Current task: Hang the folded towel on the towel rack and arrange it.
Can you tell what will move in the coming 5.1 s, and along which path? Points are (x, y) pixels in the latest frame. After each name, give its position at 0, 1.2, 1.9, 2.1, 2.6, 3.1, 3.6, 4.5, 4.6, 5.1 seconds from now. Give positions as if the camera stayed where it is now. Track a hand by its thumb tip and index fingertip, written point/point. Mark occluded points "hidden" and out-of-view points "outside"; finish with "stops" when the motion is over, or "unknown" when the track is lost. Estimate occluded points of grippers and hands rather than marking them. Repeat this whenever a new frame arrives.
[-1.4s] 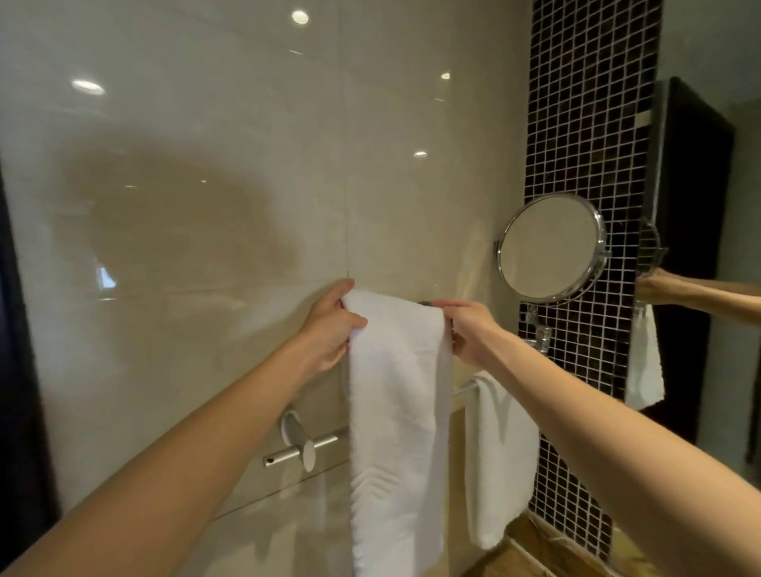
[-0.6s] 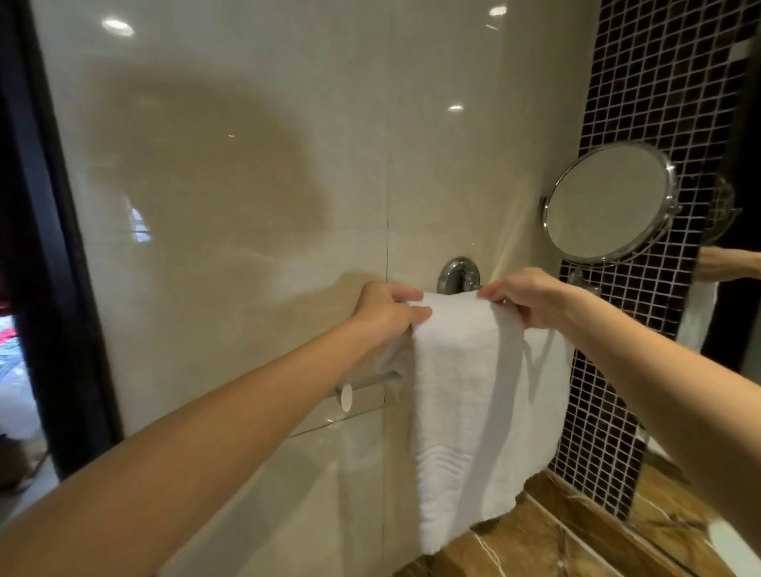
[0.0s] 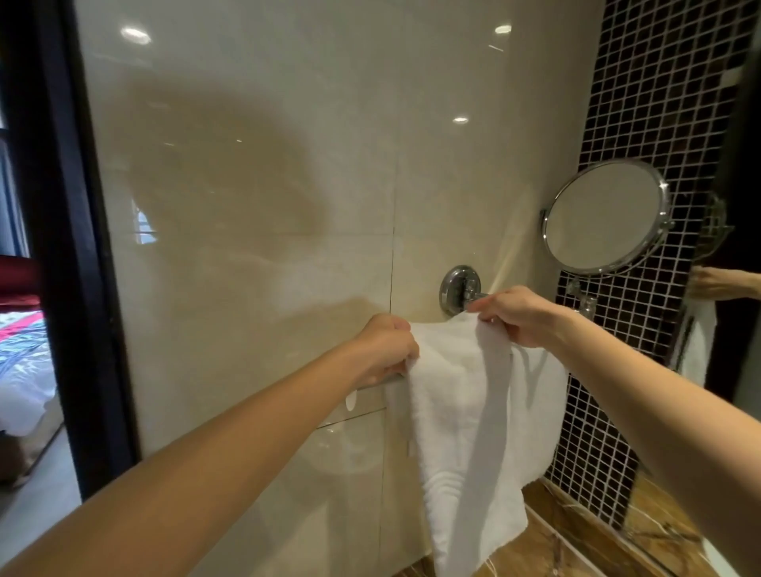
white folded towel: (466, 434) (461, 392) (440, 428) (431, 440) (443, 450) (423, 455) (434, 464) (435, 452) (440, 457) (433, 446)
left hand: (411, 361)/(418, 334) (420, 372)/(411, 310) (411, 370)/(400, 335) (405, 372)/(410, 363) (382, 382)/(390, 364) (387, 372)/(394, 368) (435, 389)/(424, 357) (411, 370)/(406, 374) (408, 369)/(408, 375) (423, 368)/(410, 367)
right hand: (480, 317)/(470, 315) (477, 293)/(464, 284) (456, 334)/(457, 331) (454, 348)/(453, 343) (453, 353)/(440, 356) (446, 348)/(436, 341) (445, 372)/(435, 362) (442, 363)/(442, 370) stops

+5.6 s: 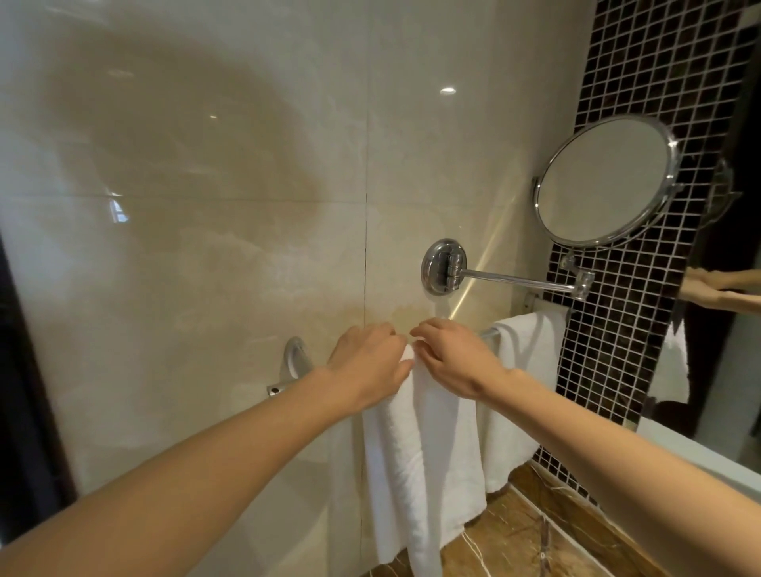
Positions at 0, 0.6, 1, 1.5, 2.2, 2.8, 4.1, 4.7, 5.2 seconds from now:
white folded towel: (426, 452) (410, 444) (419, 463) (413, 446) (412, 446) (407, 445) (407, 440) (412, 439) (434, 427)
left hand: (414, 353)/(399, 343) (405, 361)/(393, 355) (390, 396)/(390, 366) (415, 500)/(377, 462) (395, 535)/(386, 559) (381, 544)/(380, 542) (377, 529)/(370, 520) (384, 526)/(376, 518) (404, 515)/(402, 513)
right hand: (418, 342)/(413, 335) (422, 346)/(432, 361) (404, 356)/(407, 352) (394, 356)/(394, 345) (390, 353)/(393, 355) (389, 353)/(386, 348) (389, 360)/(380, 345) (393, 361)/(383, 344) (428, 353)/(414, 339)

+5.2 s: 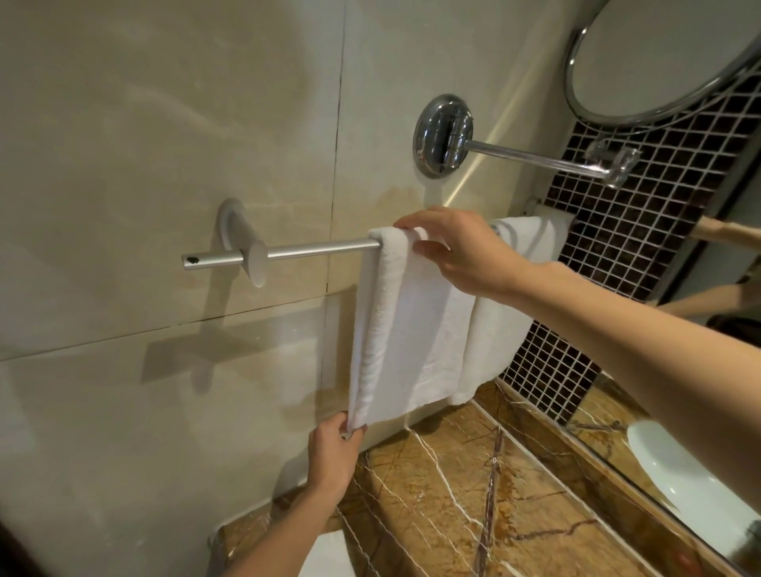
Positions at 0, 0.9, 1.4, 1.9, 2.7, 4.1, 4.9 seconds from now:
white folded towel: (410, 333) (425, 321) (446, 338) stops
white folded towel: (327, 559) (327, 559) (327, 559) (327, 559) (327, 559) outside (412, 432)
left hand: (365, 424)/(363, 422) (379, 413)/(373, 410) (376, 425)/(357, 405) (347, 520)/(324, 487) outside outside (470, 224)/(422, 180)
right hand: (414, 243)/(396, 225) (437, 243)/(415, 219) (448, 308)/(431, 267) (429, 499)/(419, 428) outside outside (681, 220)/(643, 154)

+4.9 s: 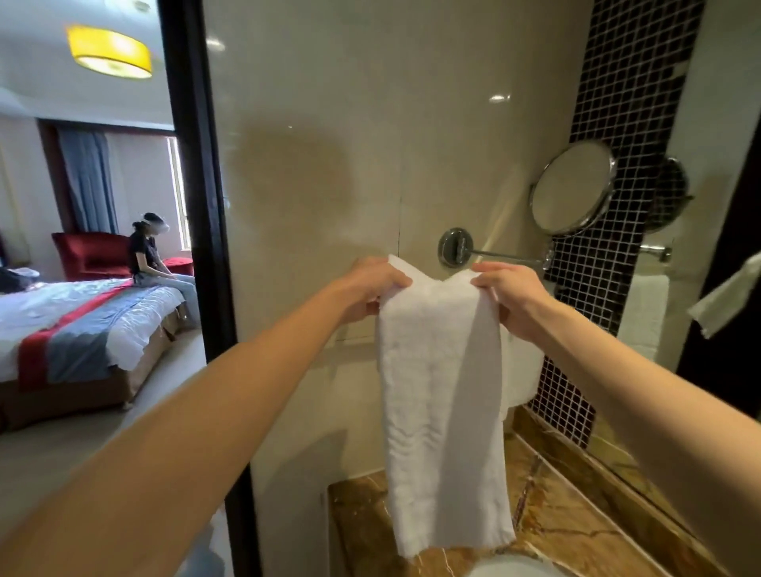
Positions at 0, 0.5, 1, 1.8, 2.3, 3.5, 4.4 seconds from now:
white folded towel: (442, 410) (446, 288) (430, 292) (422, 355) (411, 367) (413, 375) (410, 383)
left hand: (412, 288)/(409, 278) (404, 171)/(411, 157) (396, 184)/(400, 176) (385, 276)/(384, 272) (385, 292)/(370, 279) (386, 304)/(376, 302) (399, 305)/(392, 300)
right hand: (471, 285)/(467, 269) (470, 161)/(469, 142) (447, 175)/(445, 162) (431, 263)/(429, 255) (430, 284)/(431, 282) (423, 294)/(416, 292) (410, 294)/(401, 293)

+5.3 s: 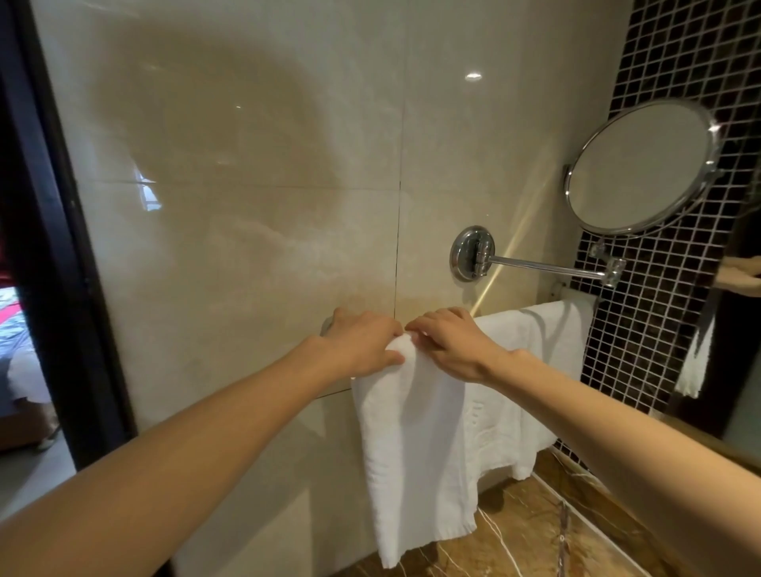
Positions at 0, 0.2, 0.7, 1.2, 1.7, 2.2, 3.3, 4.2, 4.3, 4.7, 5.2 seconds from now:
left hand: (404, 350)/(402, 329) (401, 347)/(390, 349) (394, 349)/(381, 346) (392, 350)/(380, 348) (394, 346)/(380, 335) (400, 347)/(385, 334) (378, 469)/(344, 439) (384, 509)/(371, 486) (379, 510)/(369, 489) (395, 531)/(383, 528) (382, 557)/(370, 561)
right hand: (415, 333)/(407, 331) (416, 331)/(410, 337) (438, 319)/(445, 337) (444, 328)/(445, 310) (397, 337)/(397, 341) (404, 336)/(408, 337) (378, 344)/(379, 334) (364, 349)/(367, 333) stops

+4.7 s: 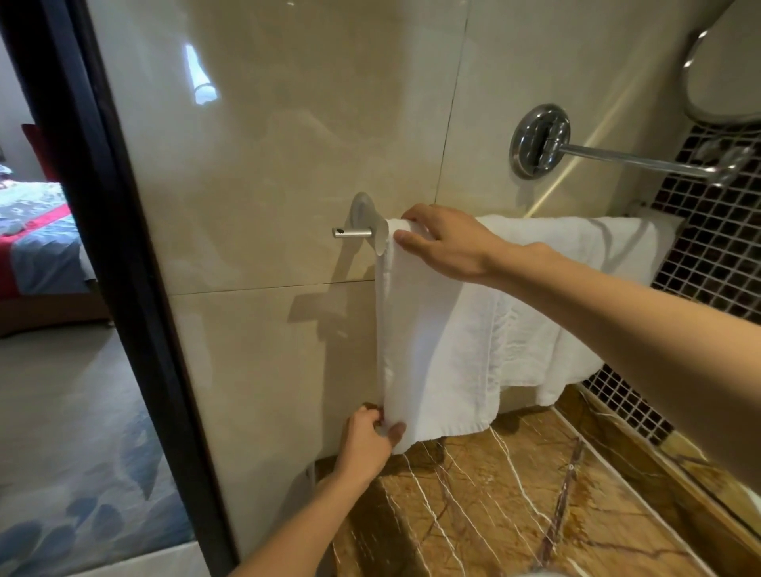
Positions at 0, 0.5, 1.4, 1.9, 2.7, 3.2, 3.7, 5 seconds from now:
white folded towel: (529, 335) (529, 335) (529, 335) (529, 335) (529, 335) (529, 335) (529, 335) (526, 318)
white folded towel: (435, 339) (432, 344) (428, 331) (427, 330) (427, 327) (425, 329) (422, 328) (418, 321)
left hand: (404, 420)/(393, 417) (389, 439)/(377, 440) (395, 428)/(386, 426) (388, 427)/(383, 424) (400, 389)/(384, 374) (399, 395)/(384, 383) (392, 368)/(381, 366) (458, 364)/(463, 368)
right hand: (395, 228)/(403, 222) (396, 230)/(401, 220) (407, 241)/(409, 219) (406, 234)/(404, 212) (405, 235)/(402, 225) (411, 236)/(408, 216) (430, 231)/(430, 223) (510, 250)/(502, 224)

